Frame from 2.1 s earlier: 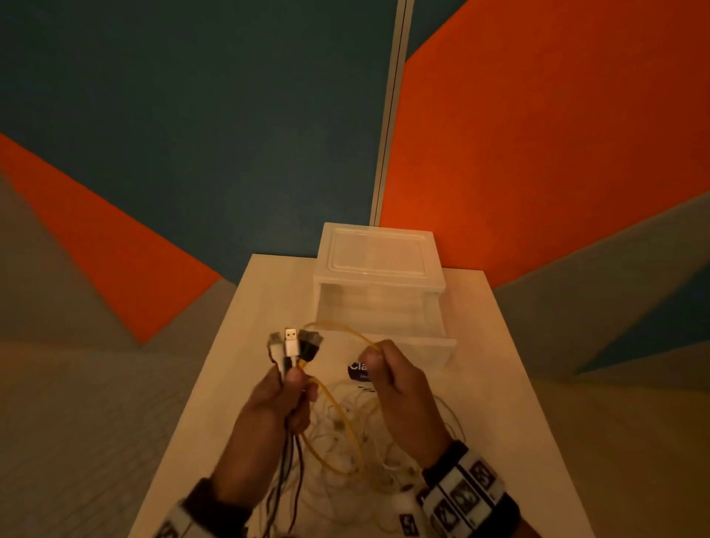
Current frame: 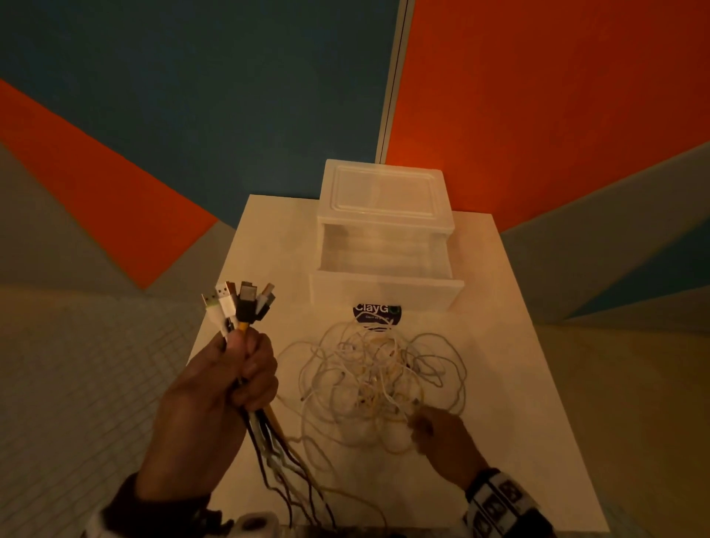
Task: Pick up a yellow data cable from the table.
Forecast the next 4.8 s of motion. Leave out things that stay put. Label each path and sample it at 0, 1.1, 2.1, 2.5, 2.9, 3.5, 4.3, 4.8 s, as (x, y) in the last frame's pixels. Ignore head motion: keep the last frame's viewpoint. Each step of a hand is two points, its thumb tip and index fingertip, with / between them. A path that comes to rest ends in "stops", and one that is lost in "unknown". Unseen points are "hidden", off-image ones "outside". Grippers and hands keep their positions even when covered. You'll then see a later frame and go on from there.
bundle of data cables: (244, 361) (292, 343) (318, 350) (319, 353) (223, 334) (328, 336) (276, 319) (263, 324)
yellow cable with black plug: (316, 483) (342, 446) (339, 442) (346, 444) (318, 431) (361, 440) (343, 429) (328, 433)
off-white braided data cable: (453, 361) (475, 391) (468, 362) (473, 363) (354, 368) (441, 332) (447, 292) (497, 412)
left hand: (247, 337)/(249, 357) (293, 314)/(298, 330) (320, 326)/(338, 316) (321, 331)/(340, 335) (224, 316)/(236, 301) (330, 311)/(348, 323) (274, 290)/(283, 303) (256, 291)/(277, 307)
right hand: (422, 433)/(410, 433) (473, 262)/(486, 262) (335, 319)/(330, 306) (330, 337)/(365, 319) (409, 383)/(411, 400) (352, 363)/(352, 379) (571, 234)/(538, 255) unknown

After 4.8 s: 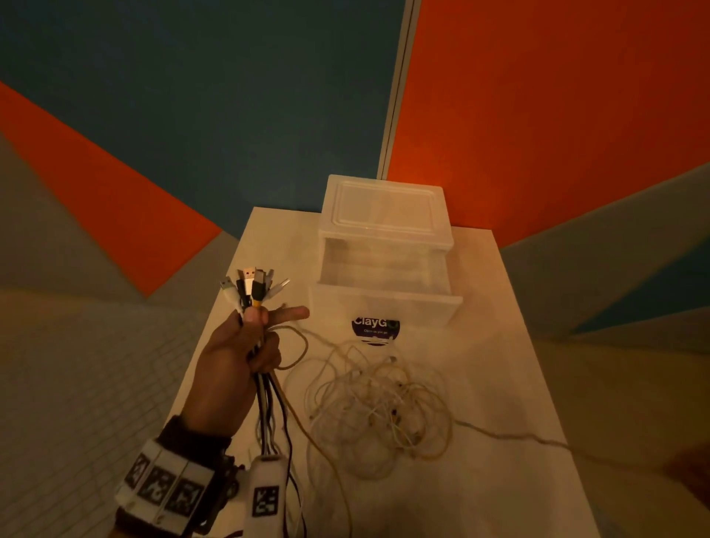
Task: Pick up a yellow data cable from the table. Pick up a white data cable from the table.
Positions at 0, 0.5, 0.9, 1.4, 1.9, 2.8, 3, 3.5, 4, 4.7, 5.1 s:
bundle of data cables: (259, 338) (276, 361) (276, 366) (244, 374) (246, 375) (234, 383) (232, 386) (257, 367) (287, 352) (212, 326) (316, 344)
yellow cable with black plug: (318, 449) (331, 468) hidden hidden hidden hidden hidden hidden hidden hidden hidden
off-white braided data cable: (488, 433) (376, 477) (345, 528) (318, 482) hidden hidden hidden hidden hidden hidden hidden
white data cable: hidden hidden hidden hidden hidden (383, 367) (382, 372) (399, 324) (364, 290) (320, 349) (304, 335)
left hand: (253, 306)/(273, 323) (275, 329)/(284, 346) (279, 335)/(285, 352) (242, 342)/(254, 359) (246, 346)/(255, 365) (231, 354)/(244, 372) (229, 356)/(241, 375) (252, 341)/(265, 355) (288, 323)/(297, 340) (207, 300)/(216, 311) (313, 319)/(330, 329)

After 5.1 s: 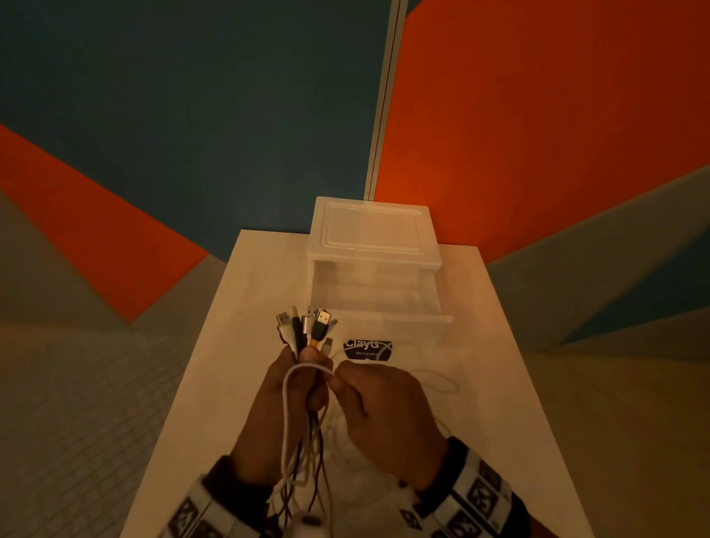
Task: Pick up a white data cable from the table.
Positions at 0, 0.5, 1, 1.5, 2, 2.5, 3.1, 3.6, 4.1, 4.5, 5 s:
bundle of data cables: (309, 377) (253, 356) (203, 349) (256, 373) (287, 385) (298, 402) (283, 388) (265, 408) (245, 429) (227, 447) (212, 453)
white data cable: (297, 369) (320, 378) (290, 367) (279, 368) (359, 452) (323, 403) (313, 398) hidden hidden hidden hidden
left hand: (306, 351)/(324, 361) (246, 335)/(249, 338) (195, 319)/(211, 316) (251, 342)/(274, 355) (289, 358)/(309, 353) (303, 374)/(324, 354) (287, 364)/(299, 370) unknown
right hand: (332, 378)/(346, 402) (365, 403)/(369, 415) (421, 423)/(419, 418) (543, 333)/(535, 334) (331, 382)/(348, 354) (308, 352)/(322, 355) (324, 398)/(337, 412) unknown

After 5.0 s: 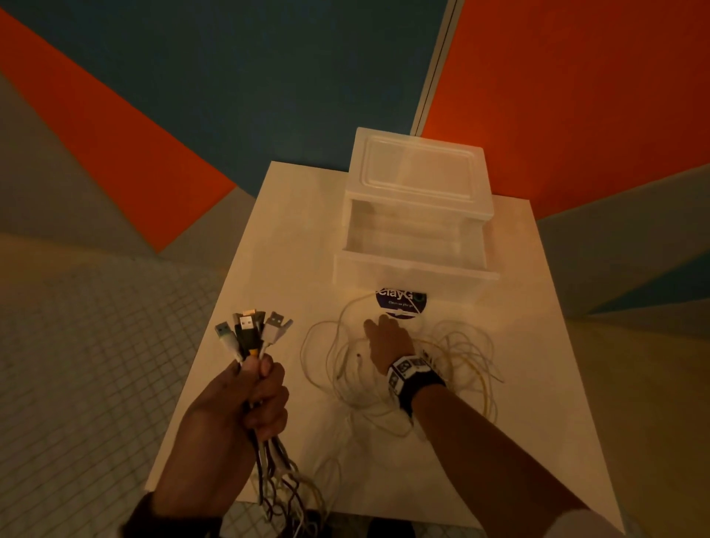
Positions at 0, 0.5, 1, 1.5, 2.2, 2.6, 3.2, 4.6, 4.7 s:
bundle of data cables: (257, 394) (284, 368) (344, 332) (352, 332) (327, 319) (309, 323) (312, 305) (280, 315) (289, 319)
thin white data cable: (372, 361) (398, 294) (448, 325) (381, 301) (359, 329) (378, 266) (358, 324) (342, 292) (607, 321)
left hand: (264, 364)/(268, 376) (293, 342)/(293, 350) (346, 292)/(367, 306) (357, 291)/(379, 300) (341, 292)/(341, 293) (314, 292)/(323, 294) (305, 278)/(316, 287) (275, 277)/(293, 295) (289, 285)/(309, 308)
right hand: (376, 340)/(369, 325) (440, 261)/(428, 259) (456, 252)/(451, 230) (382, 293)/(397, 280) (380, 334)/(391, 356) (420, 318)/(417, 342) (382, 359)/(384, 373) (620, 414)/(607, 382) (689, 388)/(691, 375)

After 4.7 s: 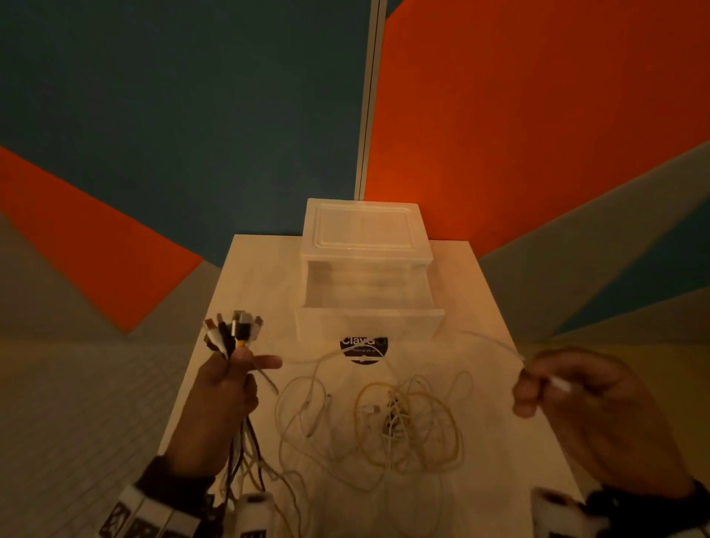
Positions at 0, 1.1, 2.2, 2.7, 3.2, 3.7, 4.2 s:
bundle of data cables: (241, 375) (296, 391) hidden hidden hidden (181, 390) (259, 365)
thin white data cable: (477, 336) (318, 353) hidden hidden hidden hidden hidden
white USB data cable: (361, 486) (361, 486) (361, 486) (361, 486) (361, 486) (352, 483) (339, 393)
left hand: (240, 345)/(258, 363) (298, 359)/(319, 367) unknown
right hand: (538, 378)/(532, 368) (318, 356)/(320, 349) unknown

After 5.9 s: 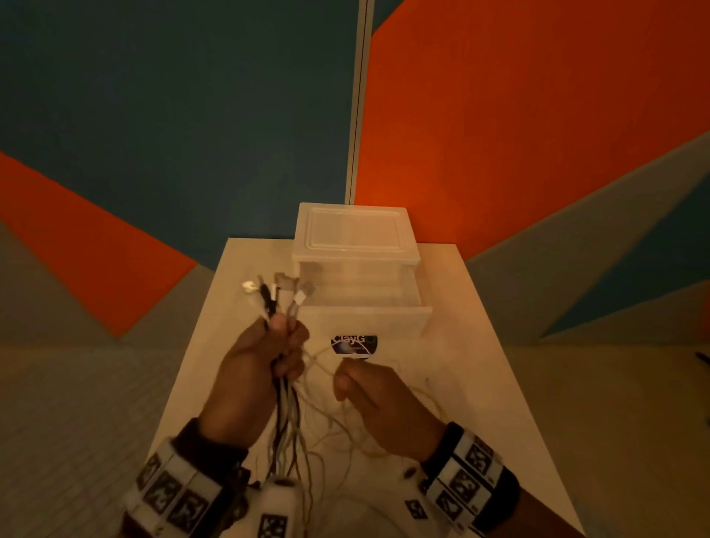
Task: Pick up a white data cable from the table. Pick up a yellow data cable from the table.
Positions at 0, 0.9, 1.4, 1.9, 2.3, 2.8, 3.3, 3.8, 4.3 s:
bundle of data cables: (282, 346) hidden hidden hidden (233, 375) (239, 373) stops
white USB data cable: (322, 372) hidden hidden hidden (297, 447) stops

